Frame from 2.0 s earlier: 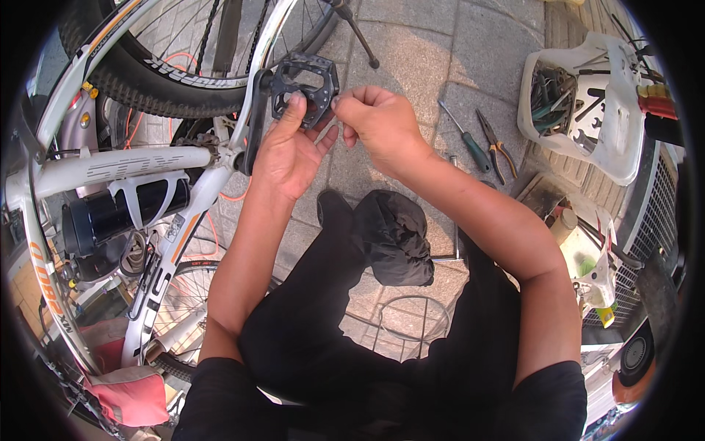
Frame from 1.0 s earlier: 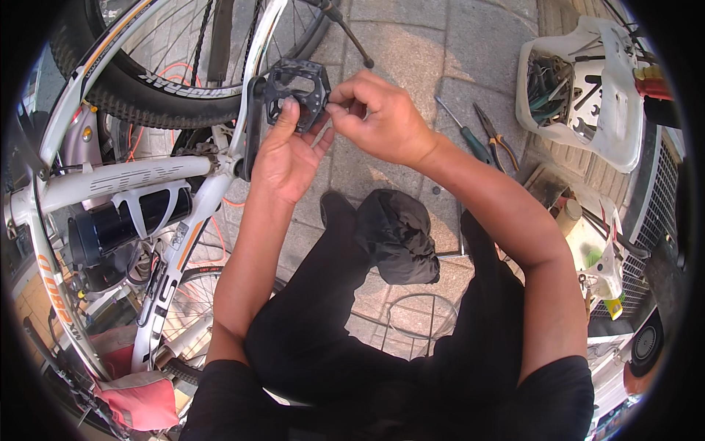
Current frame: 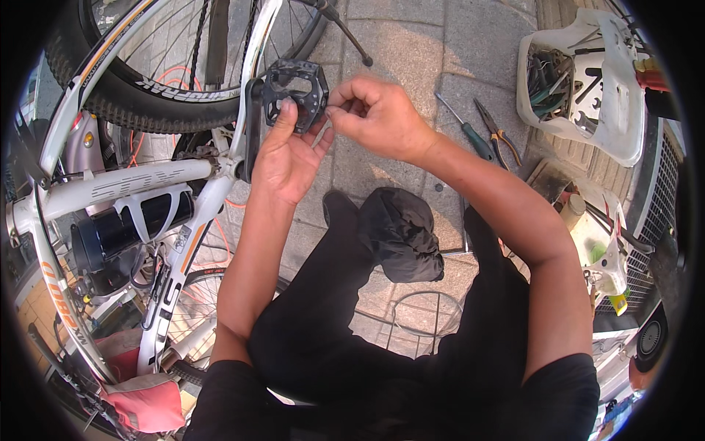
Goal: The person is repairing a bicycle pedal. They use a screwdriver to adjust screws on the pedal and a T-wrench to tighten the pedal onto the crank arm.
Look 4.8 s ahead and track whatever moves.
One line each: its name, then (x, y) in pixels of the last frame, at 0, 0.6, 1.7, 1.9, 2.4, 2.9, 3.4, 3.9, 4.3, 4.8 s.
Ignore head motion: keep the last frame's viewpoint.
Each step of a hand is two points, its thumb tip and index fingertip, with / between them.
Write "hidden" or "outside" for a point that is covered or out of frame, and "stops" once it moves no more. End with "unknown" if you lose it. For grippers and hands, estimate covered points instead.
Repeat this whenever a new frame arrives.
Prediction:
chrome T-handle socket wrench: (464, 220) (464, 220) (464, 220) (464, 220) (464, 220) (464, 220) (464, 220) (464, 220) (464, 220) (451, 228)
right hand: (335, 114)/(336, 105) (325, 111)/(329, 106) (329, 101)/(327, 114) (337, 110)/(339, 104) (334, 109)/(333, 99) (338, 109)/(339, 101) (333, 111)/(338, 101) (434, 126)/(439, 117) (468, 140)/(478, 137) (452, 165)/(466, 163)

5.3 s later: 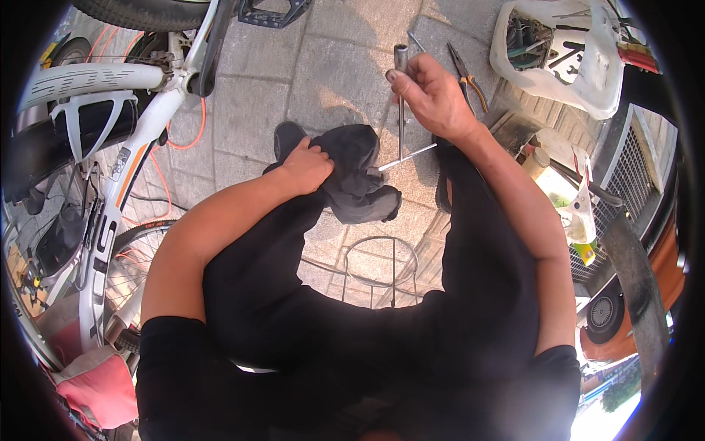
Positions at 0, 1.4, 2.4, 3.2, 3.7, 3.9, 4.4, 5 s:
black bicycle pedal: (273, 9) (273, 9) (273, 9) outside outside outside outside outside
chrome T-handle socket wrench: (401, 116) (407, 108) (536, 61) (493, 52) (507, 50) (527, 48) (541, 40) (576, 63)
black cloth rag: (352, 173) (295, 141) (316, 104) stops
left hand: (316, 183)/(323, 166) (241, 111)/(257, 108) (283, 75)/(283, 49) outside outside outside (311, 24)/(334, 15) (387, 28)/(392, 38)
right hand: (393, 77)/(405, 83) (453, 103)/(434, 81) (473, 125)/(464, 114) (480, 133)/(468, 118) (480, 127)/(478, 105) (486, 116)/(468, 101) (512, 108)/(494, 123) (519, 127)/(524, 119)

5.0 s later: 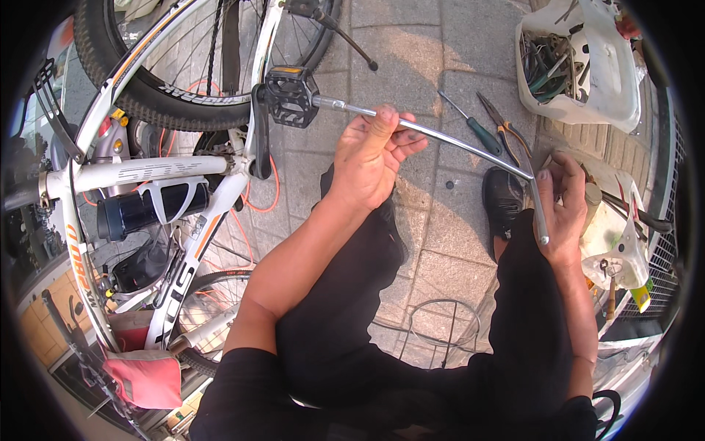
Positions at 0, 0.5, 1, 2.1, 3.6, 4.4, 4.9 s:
chrome T-handle socket wrench: (430, 132) (431, 132) (426, 132) (425, 132) (424, 119) (427, 128) (427, 116)
left hand: (384, 110)/(394, 116) (388, 110)/(397, 110) (396, 122)/(403, 114) (280, 101)/(288, 89) stops
right hand: (544, 172)/(550, 159) (532, 168)/(519, 195) (533, 173)/(525, 177) (529, 163)/(517, 167) (535, 167)/(522, 146) (534, 167)/(531, 135) (539, 149)/(515, 165)

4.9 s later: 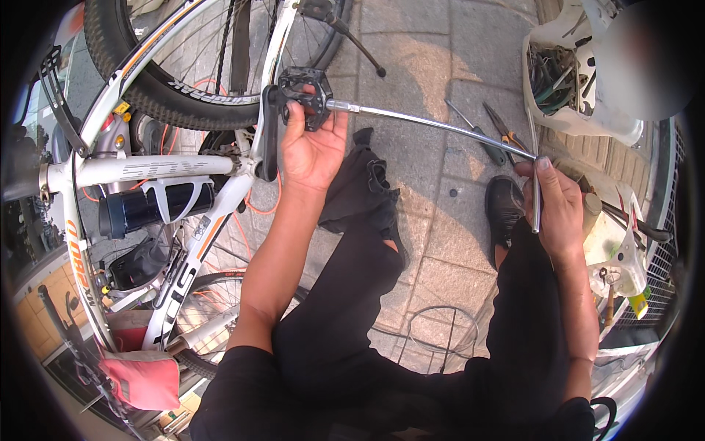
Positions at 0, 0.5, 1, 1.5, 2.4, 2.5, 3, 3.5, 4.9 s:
chrome T-handle socket wrench: (437, 125) (437, 130) (435, 137) stops
left hand: (289, 105)/(300, 94) (293, 103)/(301, 93) (293, 104)/(304, 92) (294, 105)/(304, 93) (321, 114)/(336, 98) (363, 125)/(375, 106) (380, 122)/(389, 123) (378, 116)/(393, 113) (294, 120)/(310, 108)
right hand: (544, 161)/(521, 176) (541, 192)/(528, 167) (537, 190)/(534, 156) (539, 185)/(549, 146) (539, 167)/(529, 209) (539, 168)/(525, 210) (556, 187)/(561, 173) (526, 204)/(529, 180) (527, 183)/(519, 181)

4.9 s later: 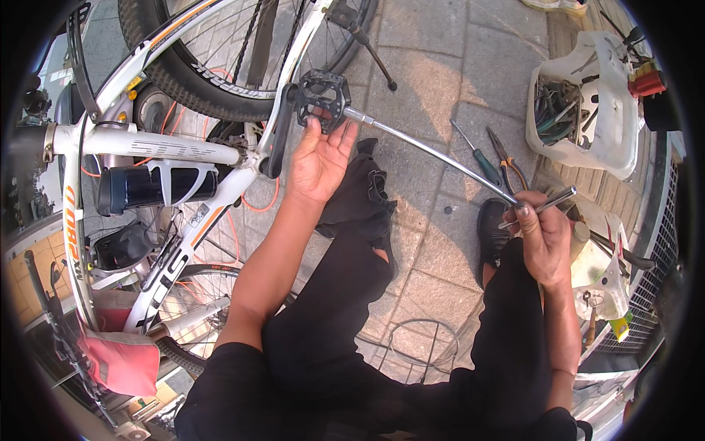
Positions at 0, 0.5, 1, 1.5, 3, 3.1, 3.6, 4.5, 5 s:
chrome T-handle socket wrench: (441, 155) (439, 152) (435, 153) (438, 151) (441, 161) (440, 160) (444, 156) (459, 160) (438, 252)
left hand: (306, 121)/(323, 111) (306, 105)/(318, 91) (308, 97)/(315, 96) (305, 102)/(317, 96) (295, 103)/(311, 92) stops
right hand: (523, 205)/(515, 203) (521, 199)/(505, 201) (503, 192)/(496, 191) (514, 198)/(502, 198) (507, 201)/(490, 202) (506, 200)/(491, 201) (512, 185)/(490, 199) (513, 205)/(511, 190) (446, 241)/(457, 244)

